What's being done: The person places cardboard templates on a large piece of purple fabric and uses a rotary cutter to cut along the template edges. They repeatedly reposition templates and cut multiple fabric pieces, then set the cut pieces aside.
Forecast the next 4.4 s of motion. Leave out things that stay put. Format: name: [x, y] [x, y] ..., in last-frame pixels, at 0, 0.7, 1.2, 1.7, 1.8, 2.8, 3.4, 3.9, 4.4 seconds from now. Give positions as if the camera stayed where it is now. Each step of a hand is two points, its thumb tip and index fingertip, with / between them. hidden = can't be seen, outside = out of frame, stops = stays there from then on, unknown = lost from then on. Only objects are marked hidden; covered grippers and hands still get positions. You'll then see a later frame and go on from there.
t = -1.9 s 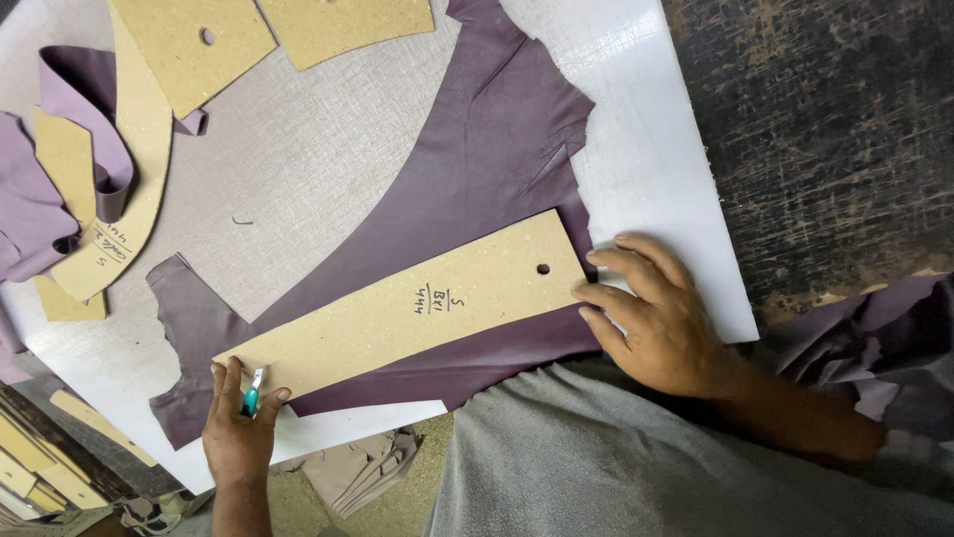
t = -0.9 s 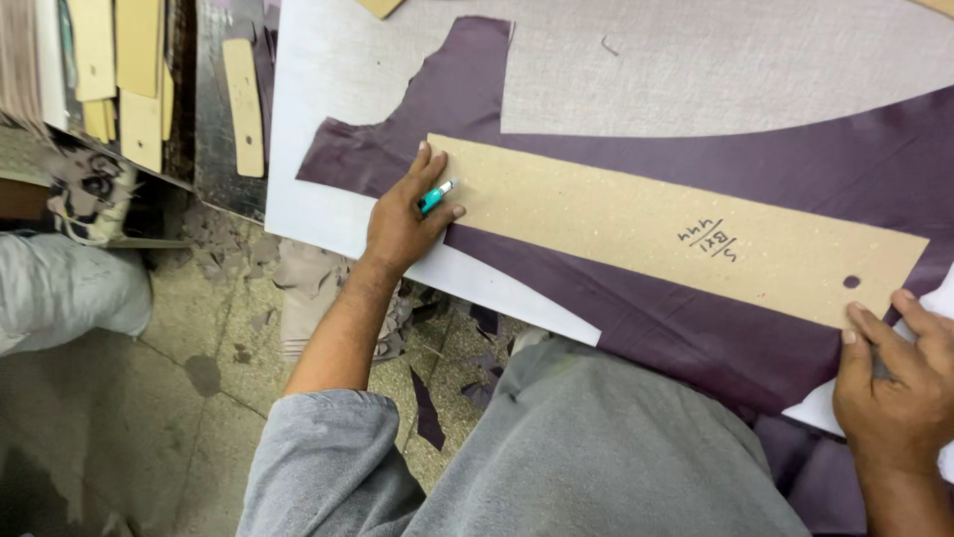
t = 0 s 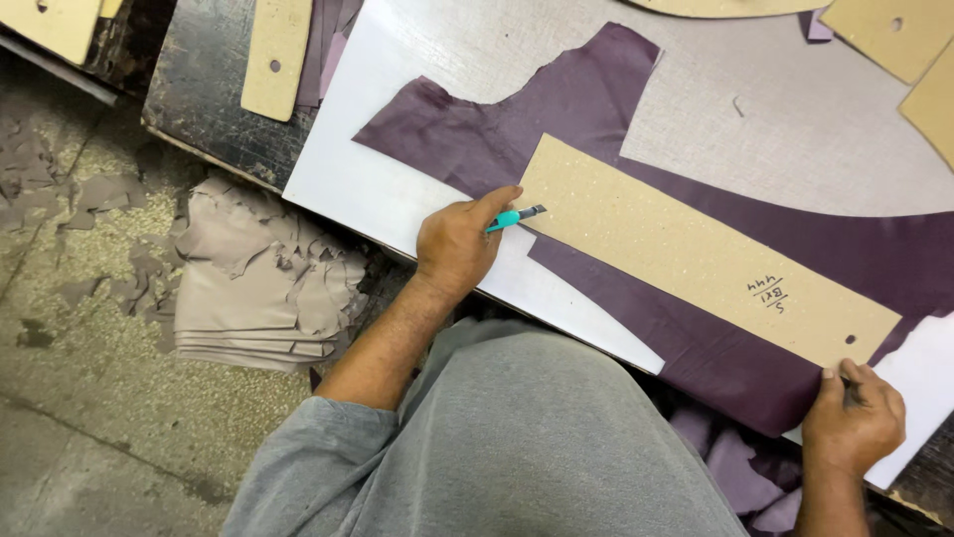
long cardboard template: [704, 251] [691, 250] [739, 319] [701, 270] [693, 262] [705, 259] [709, 279] stops
teal utility knife: [511, 219] [512, 216] [594, 379] [504, 259] [514, 244] [492, 216] [673, 282] [842, 344] [879, 299]
left hand: [508, 216]/[513, 191] [537, 209]/[536, 189] [637, 408]/[644, 373] [529, 245]/[519, 242] [506, 245]/[504, 212] [495, 223]/[491, 216] [689, 221]/[694, 210] [832, 340]/[849, 341] [838, 369]/[841, 371]
right hand: [830, 365]/[842, 360] [802, 343]/[882, 297] [807, 352]/[885, 312] [804, 357]/[880, 315] [802, 355]/[879, 313] [796, 331]/[824, 315] [710, 332]/[764, 304] [718, 335]/[754, 313] [721, 339]/[765, 310]

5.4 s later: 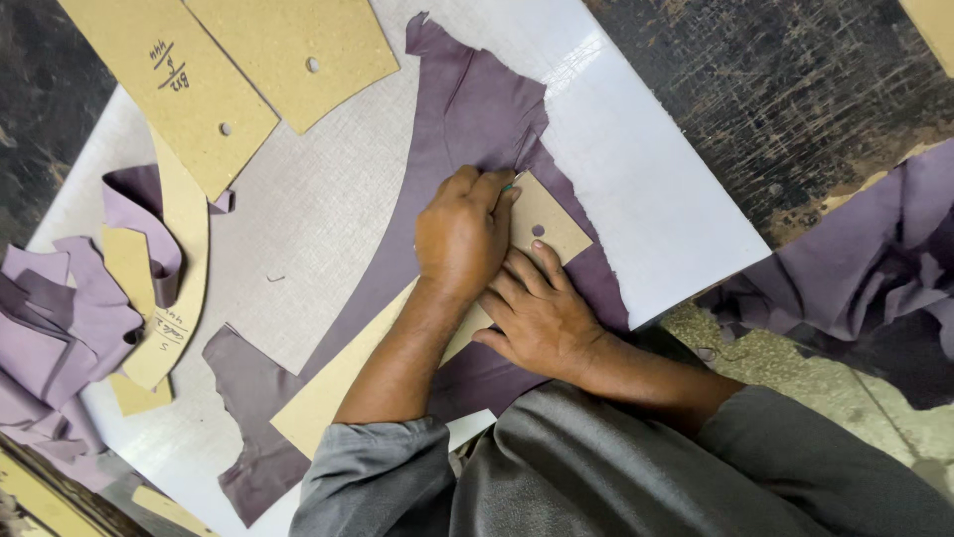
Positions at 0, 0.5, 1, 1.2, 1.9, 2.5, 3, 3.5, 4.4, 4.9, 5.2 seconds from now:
teal utility knife: [405, 269] [371, 309] [251, 428] [215, 458] [291, 417] hidden hidden hidden [533, 315] [443, 371] [324, 470]
left hand: [515, 195]/[508, 182] [440, 259]/[438, 251] [290, 384]/[297, 370] [261, 417]/[261, 410] [297, 428]/[283, 415] [365, 483]/[350, 465] unknown
right hand: [479, 338]/[483, 283] [482, 328]/[482, 266] [510, 286]/[509, 237] [509, 289]/[503, 241] [343, 438]/[314, 425] [350, 431]/[320, 421] [473, 288]/[447, 272] [468, 250]/[476, 237] [464, 257]/[457, 233] [480, 230]/[456, 232] [480, 237]/[451, 229]

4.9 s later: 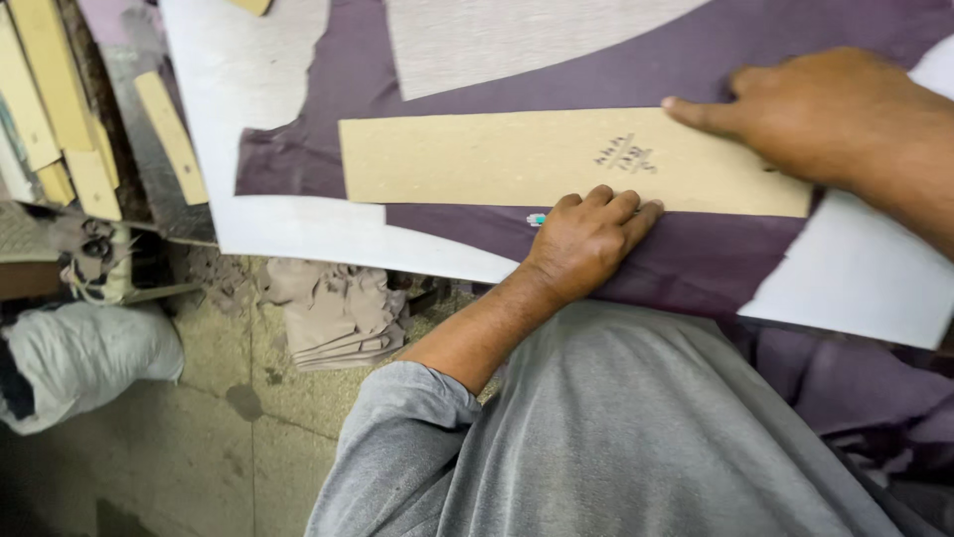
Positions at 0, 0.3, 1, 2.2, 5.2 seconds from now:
long cardboard template: [574, 160] [574, 160] [501, 248] [506, 244] hidden
teal utility knife: [541, 219] [351, 210] [345, 125] [304, 82] [352, 216]
long rectangular purple fabric panel: hidden hidden [549, 175] [458, 135] hidden
left hand: [628, 229]/[653, 200] [418, 215]/[438, 196] [355, 146]/[342, 120] [343, 114]/[329, 86] [369, 208]/[359, 195]
right hand: [722, 127]/[678, 113] [683, 138]/[652, 110] [552, 288]/[585, 215] [735, 153]/[819, 102] unknown

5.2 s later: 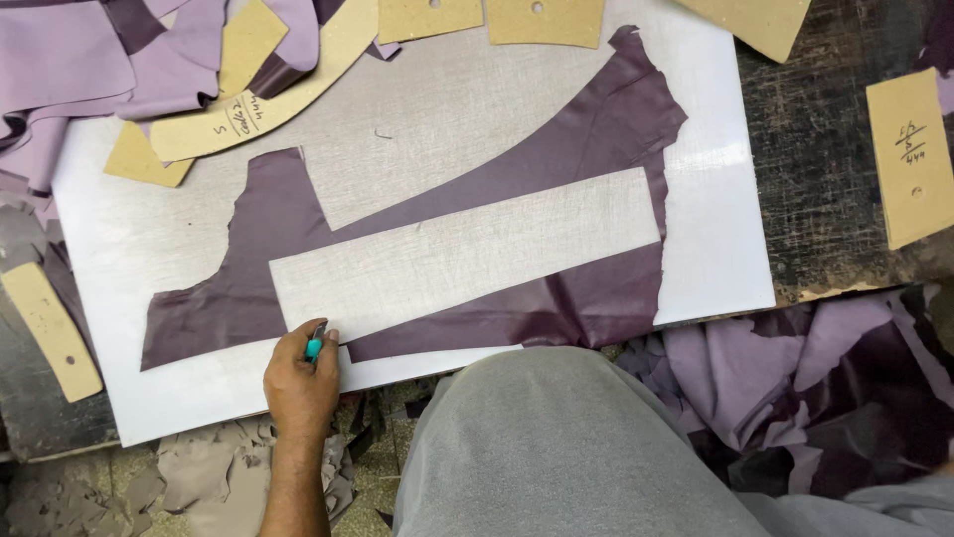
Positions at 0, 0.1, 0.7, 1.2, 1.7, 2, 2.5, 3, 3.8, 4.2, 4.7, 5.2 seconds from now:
teal utility knife: [315, 345] [314, 338] [501, 260] [420, 241] [335, 221] [321, 220] [159, 314] [38, 342] outside [354, 306] [330, 319] [323, 318]
large purple fabric piece: [440, 201] [440, 201] [473, 201] [532, 187] [439, 207] [385, 217] [289, 295] [257, 301] stops
small cardboard template: [51, 331] [51, 331] [51, 331] [51, 331] [51, 331] [51, 331] [51, 331] [51, 331] outside [400, 281] [400, 275] [389, 276]
left hand: [331, 331]/[317, 322] [333, 320]/[318, 313] [487, 275]/[497, 245] [619, 267]/[639, 241] [373, 227]/[339, 212] [325, 231]/[304, 228] [175, 323]/[146, 330] [80, 328]/[57, 332] [70, 357]/outside [359, 326]/[354, 287] [347, 318]/[337, 296] [336, 319]/[318, 280]

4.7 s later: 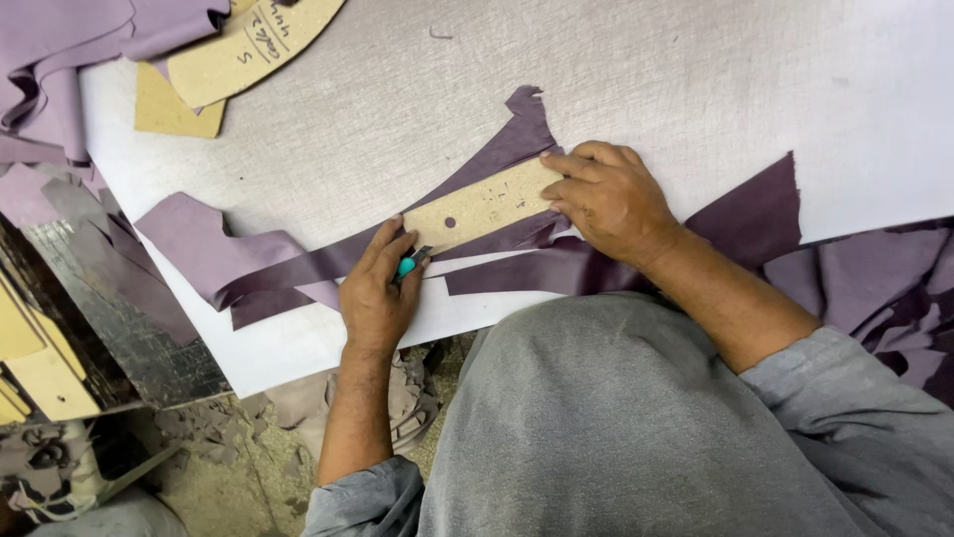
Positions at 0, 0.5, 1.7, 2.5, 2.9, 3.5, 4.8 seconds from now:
teal utility knife: [408, 264] [401, 264] hidden [387, 221] [419, 301] [545, 182] [330, 308]
left hand: [426, 260]/[412, 237] [415, 262]/[389, 222] [509, 172]/[512, 160] [390, 238]/[376, 217] [426, 307]/[410, 290] [555, 187]/[533, 162] [410, 278]/[418, 249]
right hand: [547, 209]/[543, 195] [530, 208]/[516, 193] [504, 331]/[471, 242] [480, 240]/[425, 228] [462, 225]/[431, 217] [469, 184]/[440, 201] [470, 188]/[445, 195]

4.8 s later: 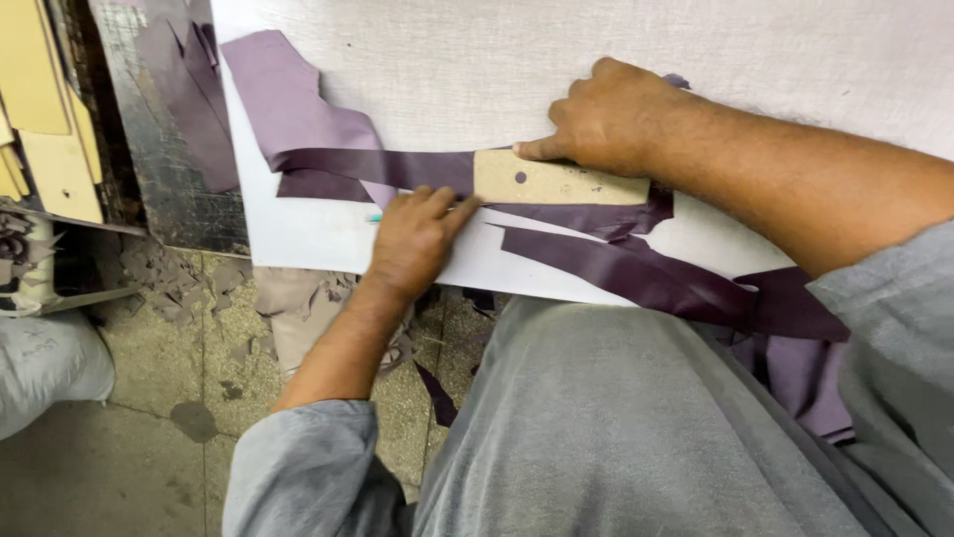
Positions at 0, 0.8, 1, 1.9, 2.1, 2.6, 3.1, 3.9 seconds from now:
teal utility knife: [379, 218] [534, 146] [515, 140] [237, 166] [257, 181] [266, 134] [264, 72] outside
large purple fabric piece: [380, 167] [380, 167] [380, 167] [380, 167] [380, 167] [380, 167] [369, 115] [476, 34]
small cardboard template: [562, 176] [584, 163] [571, 127] [157, 129] stops
small ragged purple fabric scrap: hidden [721, 135] [713, 146] [637, 135] [611, 157] [488, 206] hidden hidden
small rectangular purple fabric piece: hidden hidden [571, 114] [204, 112] stops
left hand: [465, 221]/[485, 197] [529, 174]/[527, 147] [500, 147]/[508, 131] [237, 155]/[229, 146] [258, 162]/[256, 156] [273, 133]/[247, 105] [289, 75]/[244, 62] outside
right hand: [569, 158]/[537, 154] [661, 211]/[692, 174] [663, 202]/[683, 196] [607, 147]/[608, 144] [602, 213]/[601, 188] [509, 243]/[495, 231] [486, 191]/[476, 146] [582, 61]/[585, 48]

